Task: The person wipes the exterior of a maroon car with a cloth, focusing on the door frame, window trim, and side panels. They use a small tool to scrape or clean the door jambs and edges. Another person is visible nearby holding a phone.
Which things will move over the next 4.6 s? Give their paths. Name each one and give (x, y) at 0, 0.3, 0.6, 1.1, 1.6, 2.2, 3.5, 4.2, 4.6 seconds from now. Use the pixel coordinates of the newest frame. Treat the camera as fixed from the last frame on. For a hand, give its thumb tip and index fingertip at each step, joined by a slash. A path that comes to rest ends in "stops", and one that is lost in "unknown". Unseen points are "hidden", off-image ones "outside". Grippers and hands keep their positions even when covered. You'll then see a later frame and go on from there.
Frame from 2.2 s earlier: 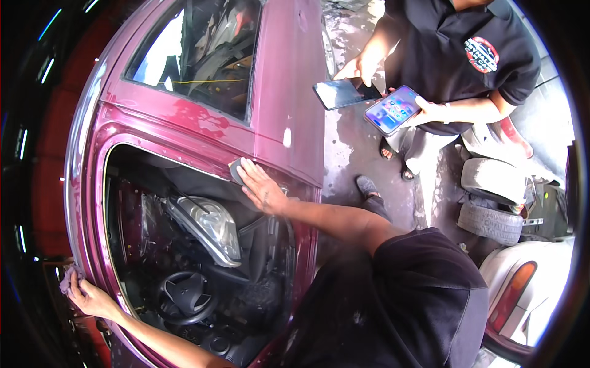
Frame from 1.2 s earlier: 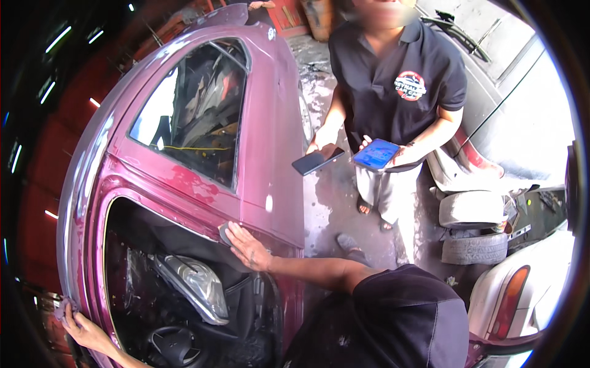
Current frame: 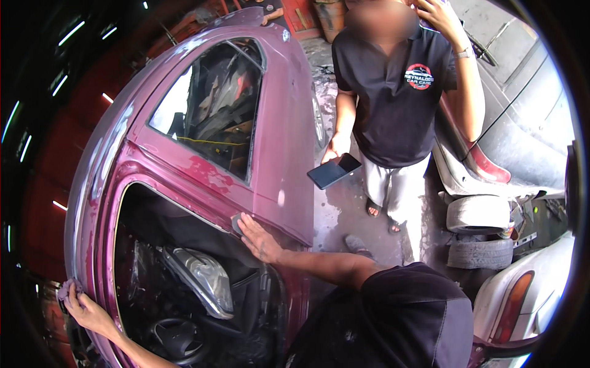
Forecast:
grey sandpaper pad: (238, 224) (237, 223) (238, 222) (272, 271) (274, 274) (286, 286) (217, 198) (171, 191) (142, 174)
right hand: (244, 240)/(239, 221) (244, 239)/(239, 221) (246, 240)/(239, 221) (279, 279)/(269, 269) (281, 278)/(271, 274) (281, 278)/(278, 281) (231, 216)/(223, 200) (191, 215)/(178, 193) (159, 196)/(151, 175)

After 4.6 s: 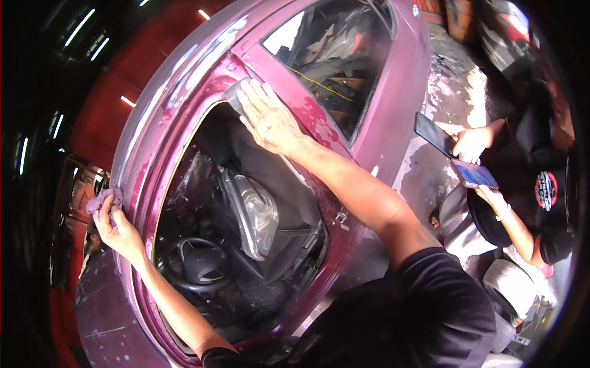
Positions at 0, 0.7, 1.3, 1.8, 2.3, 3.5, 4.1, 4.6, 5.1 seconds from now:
grey sandpaper pad: (237, 95) (276, 134) (304, 168) (312, 181) (323, 189) (331, 191) (308, 175) (311, 182) (315, 198)
right hand: (249, 123)/(247, 99) (284, 164)/(281, 135) (305, 190)/(308, 164) (313, 199)/(317, 176) (321, 208)/(328, 187) (320, 204)/(331, 185) (309, 200)/(312, 177) (315, 207)/(314, 179) (325, 222)/(319, 200)

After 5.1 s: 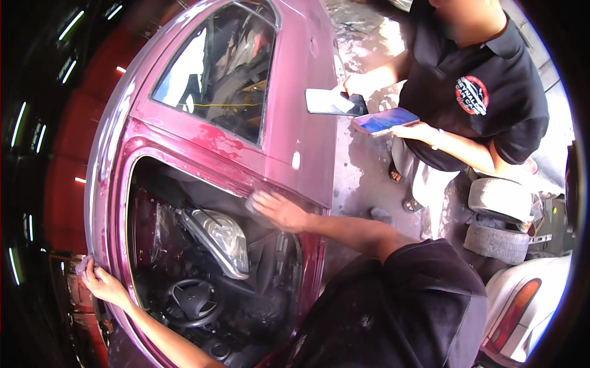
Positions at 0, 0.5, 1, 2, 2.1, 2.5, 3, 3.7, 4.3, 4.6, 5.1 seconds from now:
grey sandpaper pad: (254, 203) hidden hidden hidden hidden hidden hidden hidden hidden (291, 217) (214, 177)
left hand: (94, 268)/(90, 259) (85, 265)/(74, 253) (88, 263)/(78, 255) (87, 264)/(78, 258) (87, 264)/(78, 257) (88, 264)/(79, 257) (87, 264)/(78, 258) (87, 264)/(78, 258) (87, 265)/(78, 258) (88, 261)/(79, 256) (91, 261)/(81, 250)
right hand: (272, 220)/(256, 204) (353, 228)/(348, 227) (360, 227)/(353, 229) (361, 235)/(356, 235) (360, 235)/(356, 234) (359, 234)/(355, 234) (358, 236)/(355, 235) (358, 238)/(356, 236) (356, 236)/(350, 234) (304, 227)/(290, 217) (223, 190)/(209, 170)

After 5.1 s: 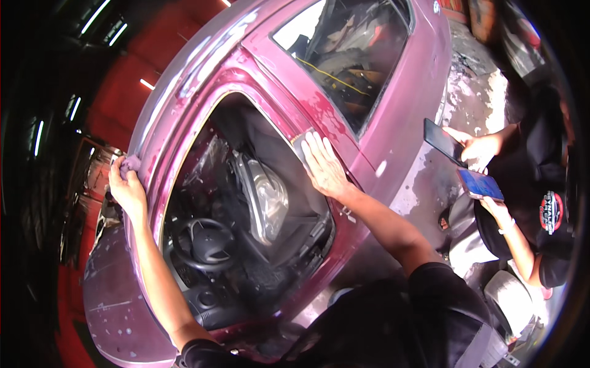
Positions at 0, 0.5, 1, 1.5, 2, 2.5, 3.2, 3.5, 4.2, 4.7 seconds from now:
purple cloth: (129, 167) (130, 164) (131, 163) (131, 164) (133, 162) (127, 154) (121, 163) (159, 209) (151, 239) (203, 98)
grey sandpaper pad: (302, 146) (266, 108) (172, 138) (183, 116) (218, 60) (211, 65) (320, 258) (329, 257) (308, 228) (351, 200)
left hand: (127, 172)/(121, 156) (130, 173)/(124, 156) (130, 171)/(123, 155) (129, 172)/(123, 155) (130, 171)/(125, 154) (123, 160)/(119, 142) (116, 166)/(109, 153) (166, 217)/(141, 211) (185, 245)/(169, 236) (232, 117)/(221, 99)
right hand: (304, 163)/(302, 138) (273, 127)/(270, 100) (163, 160)/(175, 128) (172, 130)/(190, 98) (204, 83)/(225, 58) (208, 95)/(218, 68) (325, 261)/(324, 259) (331, 255)/(326, 256) (310, 224)/(304, 221) (357, 195)/(351, 195)

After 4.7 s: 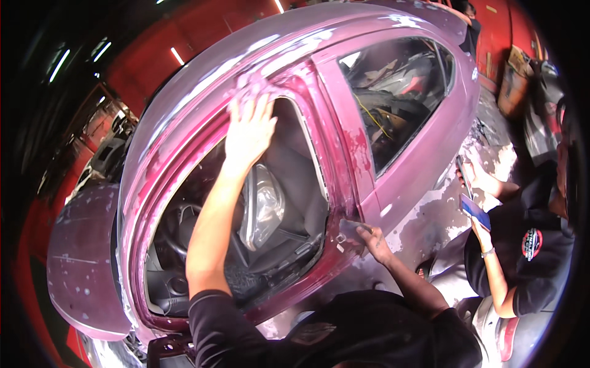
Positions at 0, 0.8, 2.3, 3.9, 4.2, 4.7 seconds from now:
purple cloth: (253, 92) (344, 210) (344, 250) (293, 306) (303, 299) (335, 289)
grey sandpaper pad: (351, 230) (382, 237) (370, 237) (305, 275) (310, 273) (329, 269)
left hand: (274, 120)/(269, 99) (351, 219)/(353, 209) (344, 241)/(347, 240) (297, 294)/(301, 292) (304, 285)/(309, 284) (327, 275)/(332, 275)
right hand: (359, 227)/(352, 225) (390, 233)/(383, 233) (379, 237)/(372, 236) (307, 277)/(298, 269) (316, 271)/(306, 266) (334, 262)/(324, 260)

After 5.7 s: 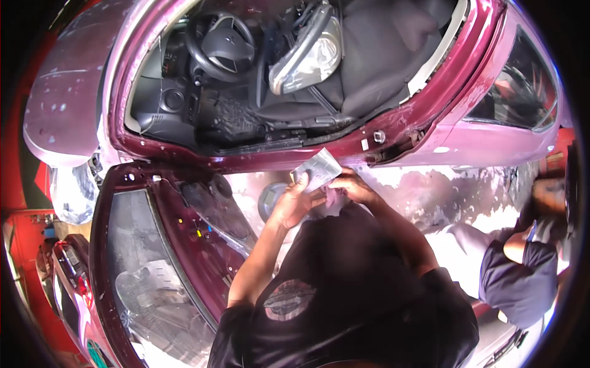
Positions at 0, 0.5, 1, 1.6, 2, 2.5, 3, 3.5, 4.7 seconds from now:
purple cloth: (334, 198) (315, 184) (353, 201) (395, 200) (400, 183) (461, 93) (458, 58) stops
grey sandpaper pad: (317, 170) (314, 164) (364, 178) (408, 177) (396, 155) (362, 142) (395, 131) (407, 115) (404, 125)
left hand: (302, 175)/(317, 171) (300, 173)/(319, 174) (352, 180)/(360, 184) (400, 180)/(400, 180) (391, 171)/(387, 163) (366, 149)/(361, 141) (405, 137)/(391, 125) (411, 126)/(403, 116) (405, 135)/(401, 129)
right hand: (331, 183)/(323, 172) (321, 198)/(323, 178) (369, 179)/(359, 171) (413, 173)/(406, 166) (399, 190)/(390, 177) (471, 105)/(464, 73) (465, 52)/(457, 34) (466, 54)/(450, 31) (463, 59)/(453, 28)

